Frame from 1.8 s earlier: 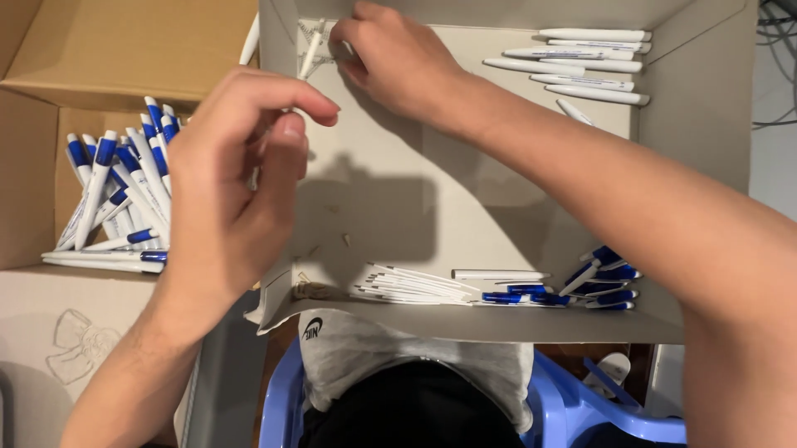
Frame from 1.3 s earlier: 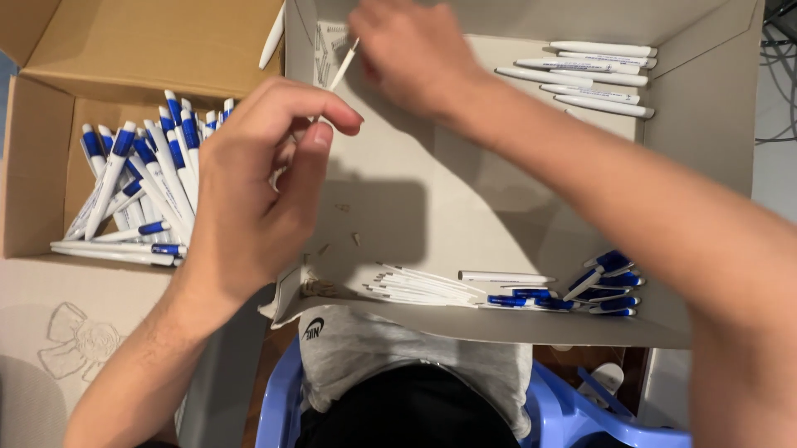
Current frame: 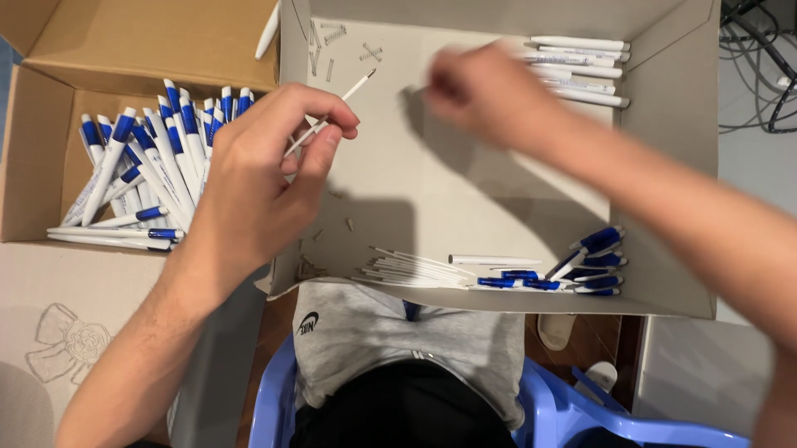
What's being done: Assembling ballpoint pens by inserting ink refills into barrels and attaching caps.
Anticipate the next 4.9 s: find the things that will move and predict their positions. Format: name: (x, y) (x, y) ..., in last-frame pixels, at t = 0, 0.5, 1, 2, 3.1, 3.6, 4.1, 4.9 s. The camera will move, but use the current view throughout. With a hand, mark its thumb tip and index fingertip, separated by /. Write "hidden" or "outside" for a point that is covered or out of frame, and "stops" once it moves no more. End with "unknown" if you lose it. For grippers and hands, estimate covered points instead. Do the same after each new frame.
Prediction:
thin white ink refill: (326, 117) (412, 164) (450, 212) (403, 152) (455, 165) hidden hidden hidden
small metal spring: hidden (544, 164) (513, 211) (452, 157) hidden hidden hidden hidden
white pen barrel: (494, 260) (494, 260) (494, 260) (490, 280) (495, 183) (483, 179) (365, 183) (324, 192)
left hand: (329, 131)/(350, 128) (410, 175)/(425, 168) (451, 222)/(455, 220) (422, 157)/(415, 161) (415, 160)/(480, 137) (476, 221)/(498, 121) (387, 181)/(397, 176) (366, 221)/(363, 228)
right hand: (430, 104)/(440, 105) (556, 153)/(548, 139) (530, 214)/(528, 213) (483, 282)/(474, 261) (493, 192)/(493, 183) (493, 191)/(485, 181) (527, 265)/(533, 259) (536, 241)/(538, 229)

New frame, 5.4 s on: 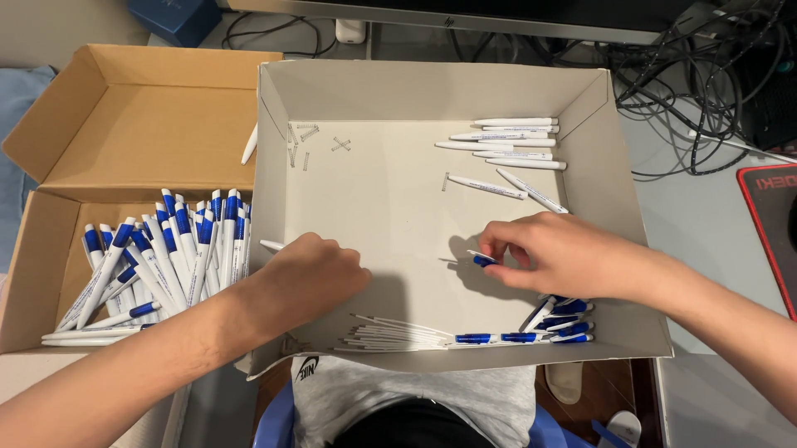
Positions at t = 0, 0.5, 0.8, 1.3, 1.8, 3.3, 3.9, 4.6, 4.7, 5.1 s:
white pen barrel: (299, 251) (307, 237) (316, 238) (333, 240) hidden (394, 242) (404, 244) (410, 250) stops
blue pen cap with white clip: (484, 260) (478, 250) (456, 234) (454, 235) (457, 233) (472, 229) (465, 239) (467, 244) (467, 248) (458, 240)
left hand: (333, 265)/(318, 289) (363, 261)/(355, 269) (418, 235)/(426, 237) (401, 230)/(411, 247) (426, 229)/(448, 236) (415, 251)/(425, 217) (419, 252)/(427, 228) (429, 254)/(438, 243) (435, 259)/(439, 247) (433, 255)/(423, 252)
right hand: (500, 270)/(497, 264) (489, 263)/(486, 255) (462, 247)/(463, 235) (463, 250)/(464, 237) (462, 246)/(463, 234) (470, 238)/(467, 223) (462, 253)/(457, 231) (461, 258)/(454, 237) (460, 256)/(456, 244) (463, 271)/(448, 227)

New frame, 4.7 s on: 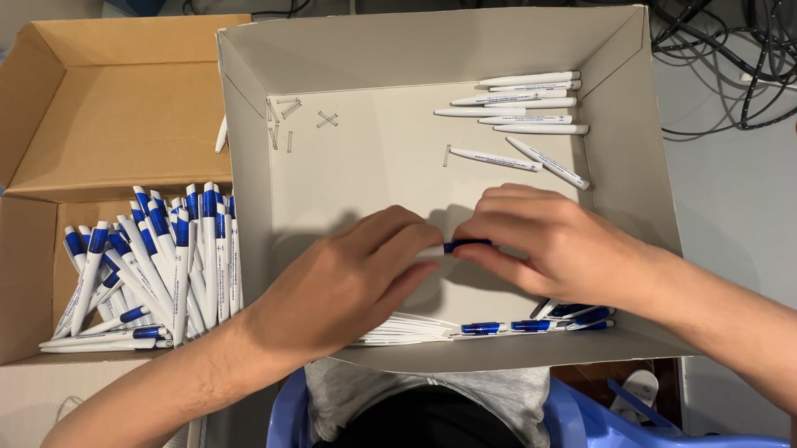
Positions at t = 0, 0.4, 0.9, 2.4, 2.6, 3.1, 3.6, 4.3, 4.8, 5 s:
blue pen cap with white clip: (468, 245) (457, 238) (456, 246) (462, 250) (465, 249) (465, 257) (464, 262) (467, 257) (464, 261) (467, 251)
left hand: (431, 262)/(435, 246) (428, 258)/(417, 253) (430, 259)/(439, 233) (444, 270)/(445, 238) (437, 264)/(444, 242) (443, 271)/(443, 250) (443, 280)/(437, 257) (441, 276)/(431, 264) (442, 279)/(431, 264) (437, 276)/(440, 239)
right hand: (461, 254)/(456, 239) (465, 271)/(446, 219) (466, 245)/(457, 232) (465, 252)/(471, 242) (469, 255)/(459, 231) (467, 261)/(489, 252) (470, 259)/(500, 261) (465, 274)/(458, 246) (473, 261)/(457, 246) (472, 255)/(466, 241)

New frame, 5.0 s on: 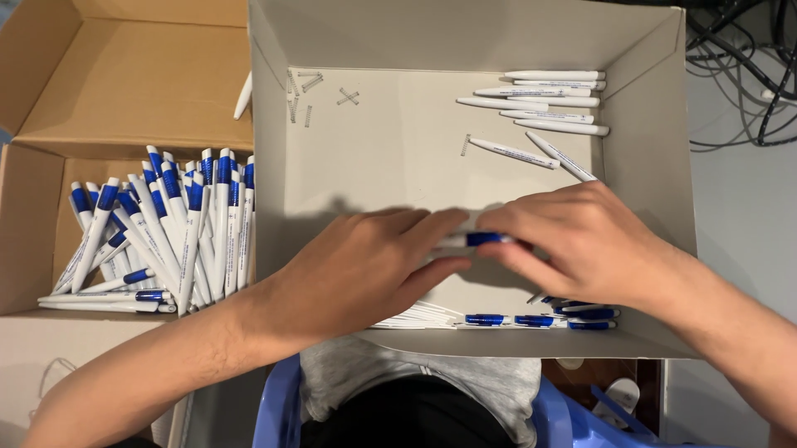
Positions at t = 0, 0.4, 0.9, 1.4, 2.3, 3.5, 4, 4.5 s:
white pen barrel: (426, 244) (432, 223) (450, 215) (185, 99) hidden hidden hidden hidden
blue pen cap with white clip: (487, 239) (495, 220) (508, 223) (212, 63) hidden hidden hidden hidden
small metal spring: (466, 146) (466, 146) (466, 146) (466, 146) (466, 146) (466, 146) (462, 146) (462, 163)
left hand: (456, 260)/(461, 224) (430, 238)/(432, 211) (401, 213)/(440, 203) (195, 96)/(182, 99) (316, 231)/(307, 251) (377, 200)/(364, 192) (454, 152)/(449, 143) (435, 118)/(431, 107)
right hand: (491, 243)/(485, 230) (491, 235)/(485, 213) (523, 204)/(532, 247) (490, 217)/(499, 231) (503, 214)/(505, 220) (457, 300)/(448, 302) (458, 297)/(462, 308) (500, 272)/(505, 265)

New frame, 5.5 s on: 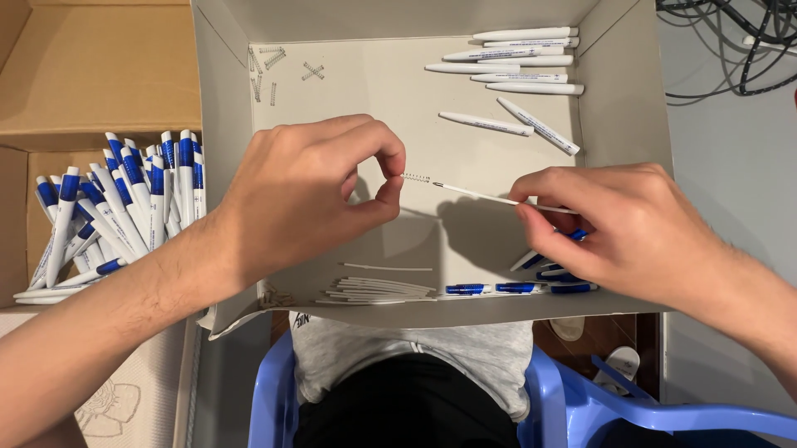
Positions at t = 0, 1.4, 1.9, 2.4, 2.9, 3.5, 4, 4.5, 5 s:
thin white ink refill: (503, 199) (442, 146) (402, 129) (331, 129) (327, 142) (362, 132) hidden hidden hidden
small metal spring: (417, 178) (383, 143) (336, 121) (356, 124) (377, 127) hidden hidden hidden hidden
white pen barrel: (486, 123) (486, 123) (481, 128) (467, 104) (510, 111) (443, 155) (390, 174) (299, 168) hidden
white pen barrel: (538, 126) (538, 126) (529, 136) (518, 149) (505, 165) (417, 251) stops
left hand: (379, 182)/(388, 180) (390, 155)/(387, 146) (346, 140)/(343, 133) (340, 140)/(323, 124) (353, 142)/(361, 133) (372, 156)/(371, 116) (384, 172)/(384, 130) (284, 133)/(329, 105) (324, 144)/(353, 137)
right hand: (526, 207)/(520, 203) (454, 143)/(442, 169) (475, 141)/(472, 119) (471, 114)/(469, 105) (525, 122)/(530, 100) (459, 177)/(439, 158) (413, 201)/(396, 183) (415, 142)/(398, 124) (390, 148)/(400, 135)

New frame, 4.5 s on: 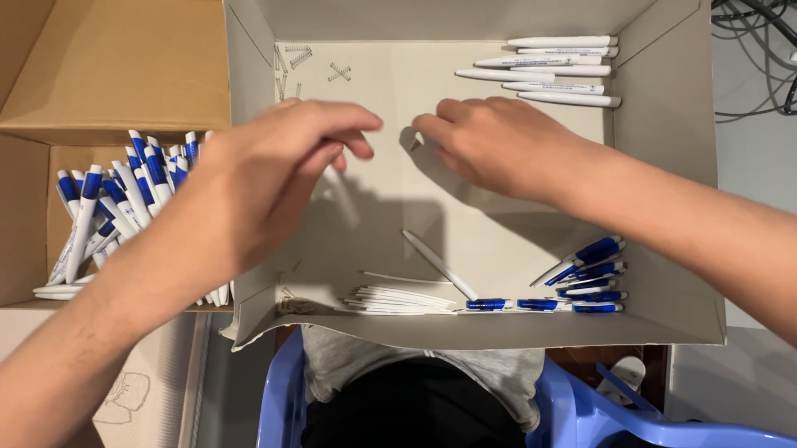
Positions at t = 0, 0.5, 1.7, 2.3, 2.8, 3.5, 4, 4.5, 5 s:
small beige click piece: (415, 144) (405, 154) (474, 184) (483, 188) (512, 185) hidden hidden hidden hidden
blue pen cap with white clip: hidden hidden hidden (507, 237) (463, 202) (465, 190) (468, 181) stops
left hand: (323, 151)/(371, 124) (364, 164)/(394, 157) (421, 196)/(443, 182) (433, 205)/(445, 191) (440, 201)/(455, 191) (448, 206)/(463, 190) (442, 201)/(455, 197) (448, 202)/(462, 194) (454, 200)/(464, 191)
right hand: (443, 154)/(426, 134) (417, 159)/(427, 146) (507, 270)/(514, 261) (509, 257)/(514, 249) (461, 222)/(470, 201) (463, 202)/(475, 186) (471, 193)/(474, 177) (468, 196)/(469, 176) (468, 199)/(462, 167)

